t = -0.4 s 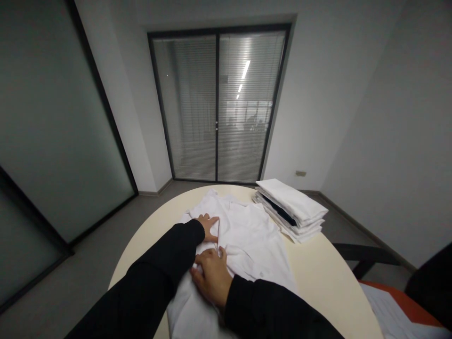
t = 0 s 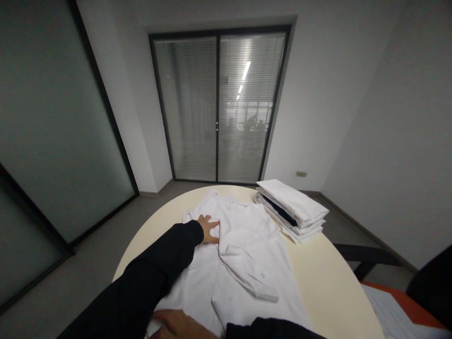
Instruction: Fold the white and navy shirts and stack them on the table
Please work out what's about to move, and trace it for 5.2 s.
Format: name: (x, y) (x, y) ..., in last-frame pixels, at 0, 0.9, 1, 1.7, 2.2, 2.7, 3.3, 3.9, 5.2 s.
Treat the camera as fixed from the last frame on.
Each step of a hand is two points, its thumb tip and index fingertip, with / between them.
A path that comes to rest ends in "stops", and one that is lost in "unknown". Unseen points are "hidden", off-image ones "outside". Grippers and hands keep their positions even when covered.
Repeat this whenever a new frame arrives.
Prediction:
white button-up shirt: (226, 259) (226, 259) (227, 259) (225, 259) (225, 253) (225, 250) stops
left hand: (220, 244)/(219, 222) (218, 243)/(216, 225) (214, 249)/(215, 225) (180, 273)/(191, 227) (191, 247)/(183, 243) (174, 249)/(180, 232) (180, 240)/(186, 234) (204, 238)/(209, 224) (186, 244)/(185, 233)

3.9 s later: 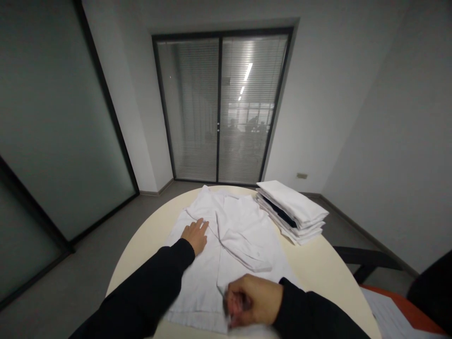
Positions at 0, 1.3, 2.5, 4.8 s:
white button-up shirt: (223, 250) (226, 248) (226, 261) (218, 248)
left hand: (203, 238)/(208, 223) (185, 243)/(185, 233) (204, 234)/(201, 222) (187, 202)/(190, 196)

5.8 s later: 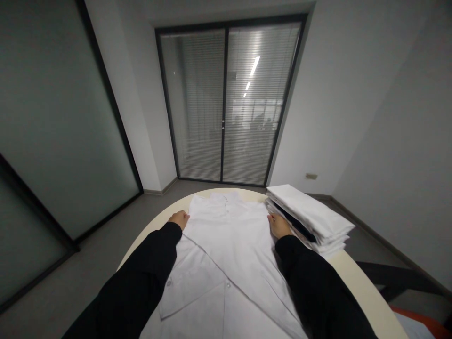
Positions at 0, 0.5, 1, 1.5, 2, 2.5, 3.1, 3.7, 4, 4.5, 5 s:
white button-up shirt: (227, 266) (227, 266) (227, 267) (227, 269) (227, 270) (227, 276) (227, 277) (229, 278) (232, 273) (229, 274) (228, 276)
left hand: (188, 216)/(186, 219) (186, 217)/(183, 221) (182, 219)/(178, 223) (180, 223)/(177, 225) (204, 236)/(202, 222) (210, 257)/(205, 236) (204, 244)/(202, 230) (227, 273)/(227, 247) (236, 274)/(236, 249) (242, 294)/(248, 266) (259, 298)/(261, 266)
right hand: (269, 217)/(267, 219) (267, 220)/(271, 219) (269, 224)/(272, 220) (274, 226)/(272, 221) (256, 239)/(254, 226) (248, 280)/(247, 247) (254, 272)/(252, 245) (253, 264)/(257, 241) (256, 265)/(257, 241) (285, 256)/(290, 259) (282, 243)/(281, 240)

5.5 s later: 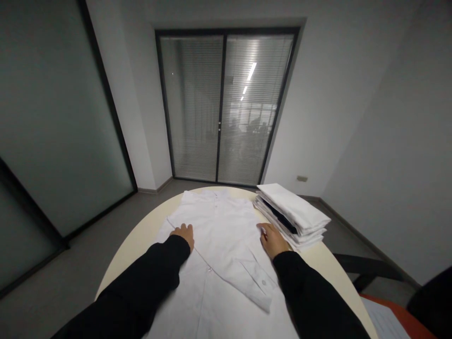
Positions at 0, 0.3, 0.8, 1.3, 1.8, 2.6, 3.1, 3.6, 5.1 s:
white button-up shirt: (215, 259) (214, 260) (214, 261) (216, 260) (215, 261) (213, 259) (211, 256) (210, 256) (202, 258)
left hand: (191, 239)/(191, 231) (177, 242)/(180, 236) (195, 244)/(198, 231) (225, 264)/(231, 248) (238, 283)/(245, 261) (247, 273)/(252, 247) (248, 268)/(250, 242) (244, 252)/(244, 234) (232, 231)/(232, 218)
right hand: (265, 236)/(257, 227) (265, 236)/(259, 224) (266, 231)/(262, 223) (269, 235)/(264, 231) (260, 228)/(262, 224) (257, 223)/(257, 216) (253, 213)/(252, 207) (249, 218)/(251, 210) (233, 240)/(236, 240)

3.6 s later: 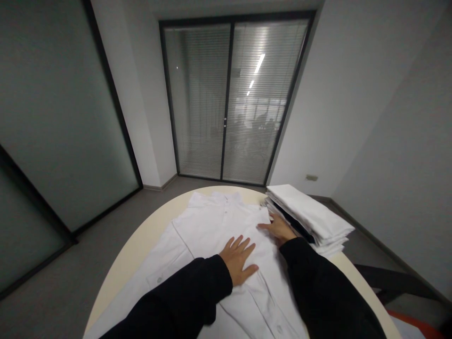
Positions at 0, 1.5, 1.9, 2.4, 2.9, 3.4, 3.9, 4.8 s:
white button-up shirt: (217, 269) (209, 274) (207, 276) (204, 278) (204, 277) (206, 279) (208, 278) (208, 259)
left hand: (258, 269)/(256, 246) (242, 242)/(242, 226) (245, 248)/(239, 225) (238, 237)/(237, 230) (224, 240)/(229, 223) (230, 236)/(230, 218) (240, 250)/(248, 251) (243, 256)/(249, 242)
right hand: (260, 226)/(262, 216) (244, 256)/(247, 254) (275, 319)/(277, 313) (243, 327)/(229, 296) outside/(212, 338) outside/(208, 327) (238, 314)/(227, 313) (254, 209)/(252, 207)

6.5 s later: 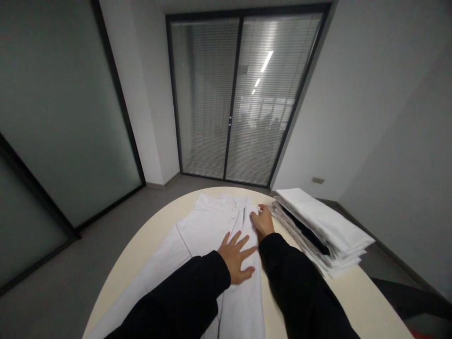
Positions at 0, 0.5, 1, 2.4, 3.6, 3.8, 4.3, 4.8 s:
white button-up shirt: (212, 273) (211, 276) (212, 285) (225, 283) (223, 293) (224, 294) (226, 299) (228, 300)

